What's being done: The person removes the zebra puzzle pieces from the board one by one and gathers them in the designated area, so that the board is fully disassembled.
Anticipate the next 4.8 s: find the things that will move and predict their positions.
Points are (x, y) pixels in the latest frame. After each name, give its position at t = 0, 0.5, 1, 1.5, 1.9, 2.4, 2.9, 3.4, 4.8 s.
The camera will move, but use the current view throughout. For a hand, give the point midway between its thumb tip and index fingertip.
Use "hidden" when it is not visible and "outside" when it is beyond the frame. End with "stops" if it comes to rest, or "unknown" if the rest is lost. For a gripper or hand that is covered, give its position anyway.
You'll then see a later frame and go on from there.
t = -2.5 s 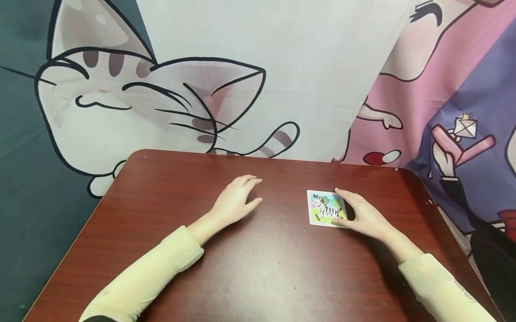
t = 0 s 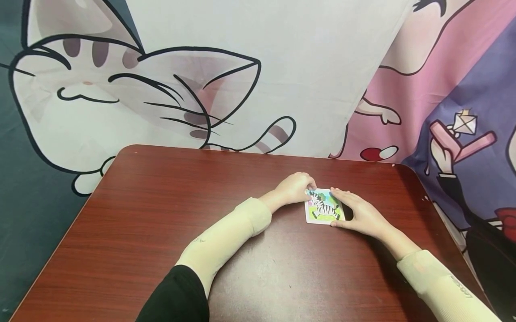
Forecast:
puzzle piece with zebra ears: (311, 193) (311, 194) (312, 194) (312, 192) (312, 193) (290, 190) (254, 188) (232, 186) (225, 184)
left hand: (313, 194) (313, 195) (314, 194) (315, 192) (315, 189) (292, 185) (255, 182) (231, 182) (224, 179)

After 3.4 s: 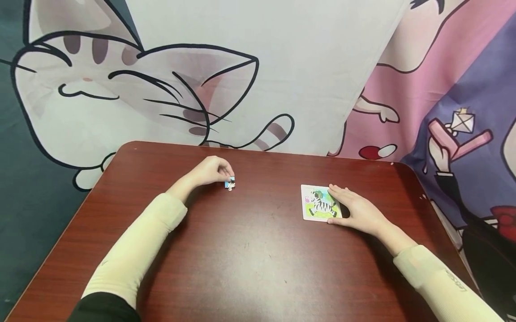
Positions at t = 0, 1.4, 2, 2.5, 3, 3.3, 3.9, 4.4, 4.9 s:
left hand: (229, 179) (222, 176) (235, 169) (267, 173) (295, 180) (307, 185) (313, 189) (315, 189) (317, 192)

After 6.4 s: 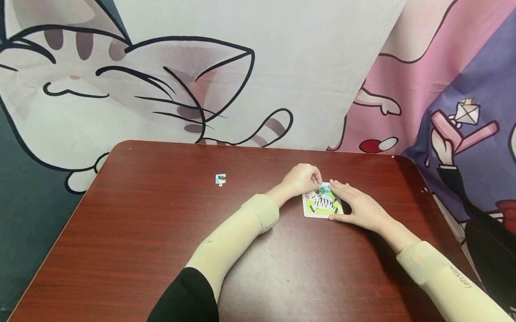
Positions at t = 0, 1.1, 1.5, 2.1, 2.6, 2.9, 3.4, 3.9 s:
blue and dark green puzzle piece: (322, 190) (321, 189) (305, 183) (274, 179) (252, 178) (248, 180) stops
left hand: (318, 185) (321, 186) (304, 181) (275, 177) (252, 176) (247, 177) (244, 175) (243, 175)

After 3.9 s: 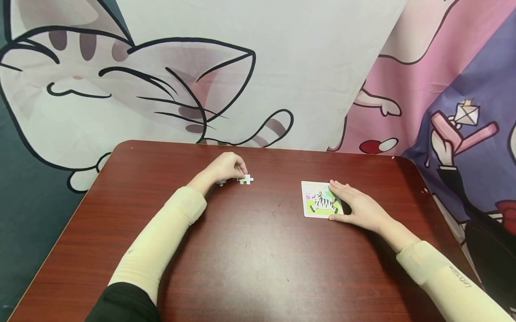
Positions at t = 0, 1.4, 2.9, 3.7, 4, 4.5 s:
left hand: (243, 176) (249, 170) (325, 186) stops

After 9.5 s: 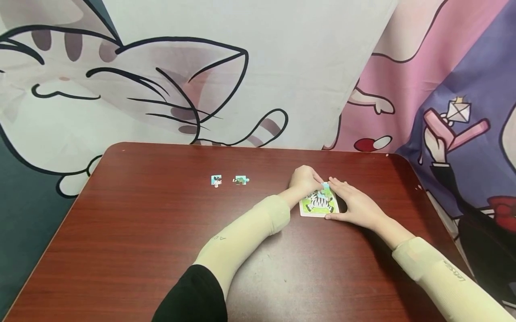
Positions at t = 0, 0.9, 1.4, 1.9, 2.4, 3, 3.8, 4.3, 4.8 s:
blue and light green puzzle piece: (325, 190) (294, 179) (275, 179) (268, 179) stops
left hand: (323, 186) (290, 175) (272, 176) (264, 175) (262, 175) (262, 175) (260, 174) (269, 171) (295, 184)

